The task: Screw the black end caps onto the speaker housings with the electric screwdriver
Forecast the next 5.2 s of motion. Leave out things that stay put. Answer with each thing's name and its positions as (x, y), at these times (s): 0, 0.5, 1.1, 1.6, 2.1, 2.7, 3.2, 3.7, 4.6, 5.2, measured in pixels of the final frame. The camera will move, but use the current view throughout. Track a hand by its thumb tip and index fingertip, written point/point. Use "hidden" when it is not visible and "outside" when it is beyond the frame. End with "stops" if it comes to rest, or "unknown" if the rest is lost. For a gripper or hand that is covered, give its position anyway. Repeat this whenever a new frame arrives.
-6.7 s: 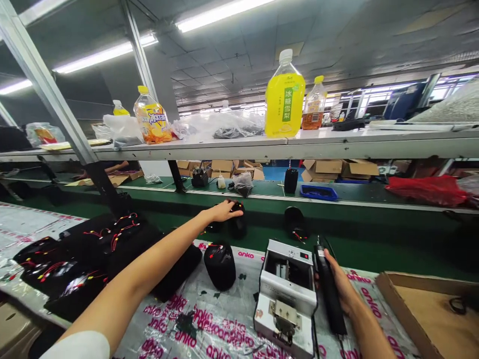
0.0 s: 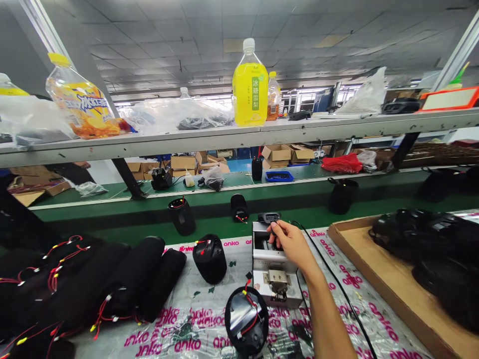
black end cap with strap: (269, 218) (269, 238) (258, 298) (299, 310) (288, 305) (288, 292) (279, 286) (281, 301) (267, 314) (257, 324)
black cylindrical speaker housing: (247, 321) (247, 321) (247, 321) (246, 325) (248, 328) (255, 330) (255, 329) (256, 325) (252, 326) (242, 333)
right hand: (267, 222)/(267, 233) (289, 260)/(277, 271) (270, 346)/(281, 289) (319, 299)/(288, 277) (306, 308)/(284, 275) (303, 301)/(279, 272) (295, 283)/(270, 259) (292, 322)/(270, 276) unknown

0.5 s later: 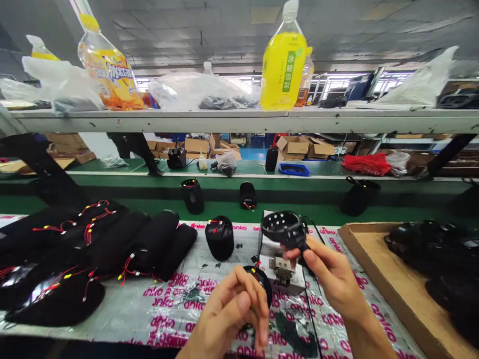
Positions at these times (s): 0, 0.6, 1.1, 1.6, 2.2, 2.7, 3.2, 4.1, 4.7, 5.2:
black end cap with strap: (283, 227) (268, 279) (303, 296) (292, 291) (294, 279) (287, 272) (287, 285) (273, 294) (263, 300) (257, 297)
black cylindrical speaker housing: (256, 287) (256, 287) (251, 299) (252, 303) (259, 305) (259, 305) (260, 301) (256, 301) (247, 305) (256, 309)
left hand: (244, 302)/(253, 315) (286, 336)/(262, 250) (256, 318)/(241, 296) (256, 270)/(249, 271) (271, 288)/(271, 288) (268, 290)/(270, 291) (264, 285)/(268, 286) (260, 291)/(258, 292) (247, 297)/(247, 283) (239, 275)/(258, 268)
right hand: (303, 250)/(287, 258) (275, 321)/(293, 275) (326, 290)/(295, 266) (311, 295)/(291, 264) (309, 289)/(286, 260) (305, 272)/(280, 247) (298, 305)/(278, 262) unknown

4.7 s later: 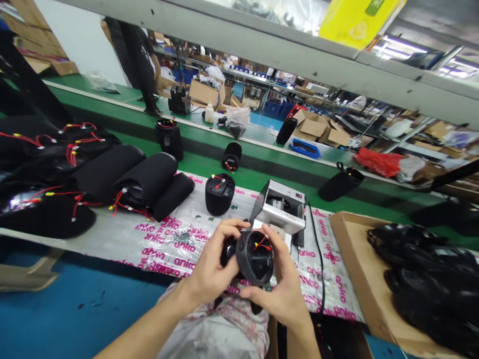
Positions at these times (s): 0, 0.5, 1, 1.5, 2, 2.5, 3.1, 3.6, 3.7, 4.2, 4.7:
black electric screwdriver: (299, 236) (299, 236) (299, 236) (299, 236) (299, 236) (299, 236) (301, 224) (382, 240) (397, 244) (320, 227) (328, 248)
black end cap with strap: (256, 257) (250, 253) (246, 254) (242, 254) (240, 255) (241, 255) (240, 256) (244, 258) (245, 258) (247, 256) (249, 256)
left hand: (242, 251)/(243, 240) (237, 232)/(254, 230) (235, 236)/(250, 228) (224, 247)/(233, 235) (238, 228)/(256, 236) (255, 229)/(262, 246) (253, 229)/(265, 251) (255, 230)/(265, 251) (255, 230)/(265, 252) (253, 228)/(265, 250) (251, 228)/(261, 248)
right hand: (239, 289)/(264, 227) (264, 253)/(267, 226) (264, 252)/(259, 237) (261, 257)/(259, 250) (255, 258)/(256, 245) (261, 254)/(267, 237) (302, 203)/(302, 205) outside/(363, 225) outside/(364, 226) (374, 222)/(301, 217) unknown

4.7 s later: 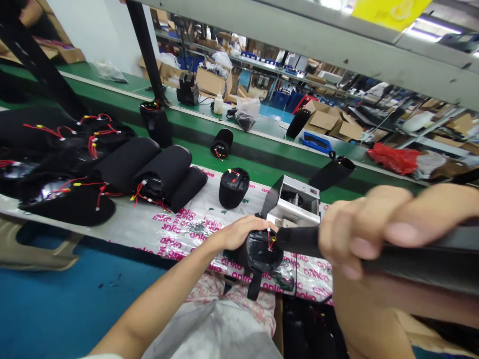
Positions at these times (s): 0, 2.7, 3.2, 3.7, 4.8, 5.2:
black electric screwdriver: (389, 251) (337, 222) (373, 235) outside (377, 222) (369, 216)

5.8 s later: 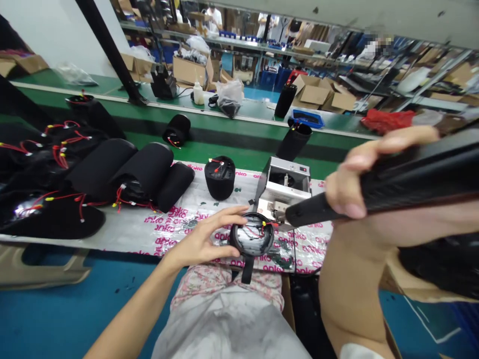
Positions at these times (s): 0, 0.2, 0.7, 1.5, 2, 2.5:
black electric screwdriver: (389, 185) (395, 192) (312, 196) (335, 235) (317, 243) (308, 235)
left hand: (239, 256)/(246, 222) (240, 255)/(242, 234) (252, 261)/(243, 240) (254, 263)/(245, 240) stops

